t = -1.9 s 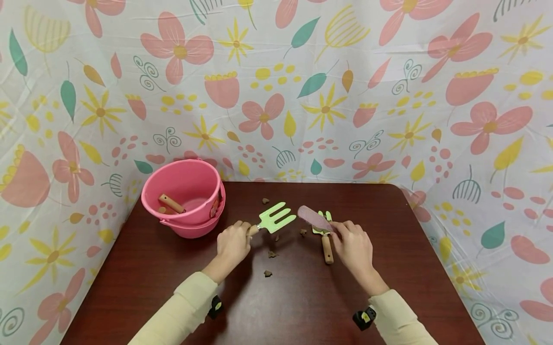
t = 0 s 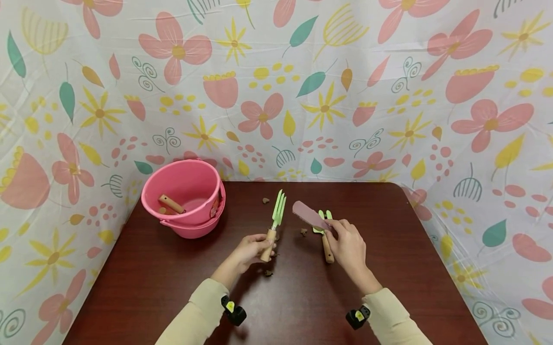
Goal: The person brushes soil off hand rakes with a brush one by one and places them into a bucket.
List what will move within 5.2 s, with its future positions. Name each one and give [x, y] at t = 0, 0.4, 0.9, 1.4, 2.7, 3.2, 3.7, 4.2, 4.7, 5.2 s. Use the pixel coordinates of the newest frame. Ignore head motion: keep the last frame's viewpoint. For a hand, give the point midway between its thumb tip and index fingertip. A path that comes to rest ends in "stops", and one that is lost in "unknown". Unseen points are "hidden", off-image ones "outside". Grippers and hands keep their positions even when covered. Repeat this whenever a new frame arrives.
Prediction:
green hand rake with wooden handle: [275, 225] [278, 224] [277, 225] [280, 228] [284, 230] [285, 231] [281, 227] [272, 221] [263, 212] [255, 199]
pale pink brush: [315, 219] [305, 219] [295, 221] [292, 222] [303, 208] [308, 201] [316, 200] [318, 201] [320, 202] [322, 203]
left hand: [282, 241] [288, 239] [288, 238] [290, 239] [293, 243] [294, 244] [290, 242] [279, 235] [266, 224] [254, 209]
right hand: [334, 226] [324, 226] [314, 228] [311, 227] [322, 214] [327, 206] [334, 205] [337, 207] [340, 207] [342, 208]

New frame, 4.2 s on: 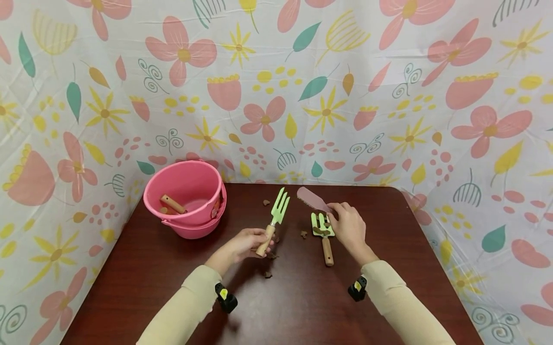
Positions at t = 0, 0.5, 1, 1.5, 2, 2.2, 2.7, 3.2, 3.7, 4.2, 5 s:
green hand rake with wooden handle: [273, 222] [264, 213] [256, 200] [241, 190] [218, 178] [206, 178] [186, 180] [173, 186] [170, 187] [173, 192] [178, 202]
pale pink brush: [319, 203] [321, 204] [323, 205] [322, 207] [320, 211] [320, 212] [321, 216] stops
left hand: [280, 237] [267, 225] [255, 210] [238, 197] [215, 186] [204, 185] [182, 186] [174, 188] [171, 188] [174, 190] [181, 200]
right hand: [338, 209] [340, 210] [343, 211] [342, 213] [342, 216] [341, 218] [342, 221] stops

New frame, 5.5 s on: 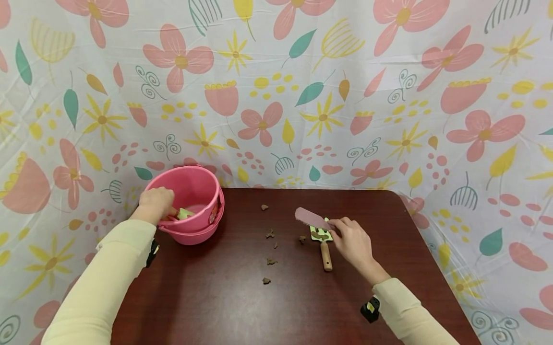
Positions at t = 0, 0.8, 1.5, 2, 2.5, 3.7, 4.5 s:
pale pink brush: [317, 221] [323, 221] [329, 220] [335, 221] [343, 222] [357, 225] [363, 229]
left hand: [181, 210] [180, 206] [199, 191] [221, 200] [234, 211] [287, 240] [316, 254]
right hand: [338, 227] [343, 228] [349, 227] [353, 227] [362, 228] [376, 232] [382, 238]

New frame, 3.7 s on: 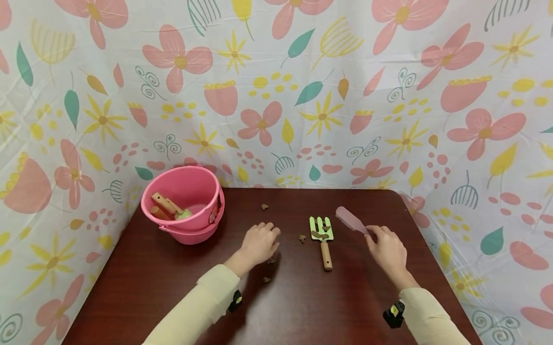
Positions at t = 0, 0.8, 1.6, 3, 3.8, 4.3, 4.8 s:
green hand rake with wooden handle: [324, 241] [324, 241] [324, 241] [313, 244] [312, 243] [309, 242] [301, 238]
pale pink brush: [357, 224] [363, 228] [365, 230] [361, 232] [362, 235] [360, 234] [355, 232]
left hand: [287, 240] [316, 254] [333, 254] [317, 258] [317, 248] [314, 247] [306, 248]
right hand: [376, 232] [382, 237] [383, 239] [380, 241] [381, 244] [379, 243] [374, 241]

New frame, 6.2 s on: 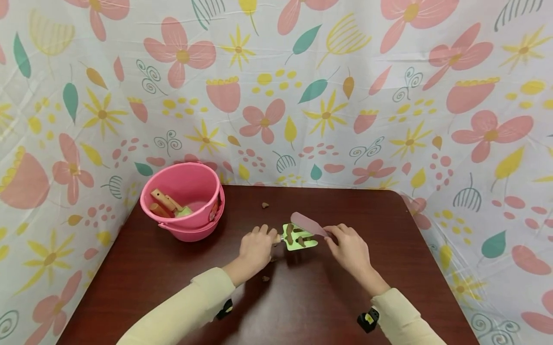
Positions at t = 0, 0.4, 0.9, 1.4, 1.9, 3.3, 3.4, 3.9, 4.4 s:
green hand rake with wooden handle: [282, 239] [273, 242] [267, 239] [266, 234] [266, 234] [262, 226] stops
pale pink brush: [314, 228] [300, 227] [295, 230] [294, 232] [298, 228] [294, 233] [293, 232] [296, 223] [288, 226]
left hand: [278, 245] [269, 246] [263, 242] [261, 239] [263, 242] [257, 233] [257, 233] [261, 235] [262, 234]
right hand: [334, 234] [320, 232] [314, 235] [314, 239] [318, 235] [315, 239] [315, 238] [315, 229] [308, 232]

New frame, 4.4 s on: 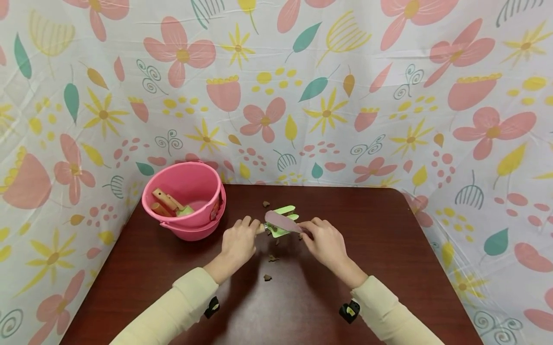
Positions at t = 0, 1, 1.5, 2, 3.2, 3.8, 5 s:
pale pink brush: [289, 224] [299, 232] [309, 233] [298, 226] [301, 230] [305, 223] [301, 229]
right hand: [310, 230] [322, 238] [329, 238] [318, 231] [321, 236] [324, 230] [322, 235]

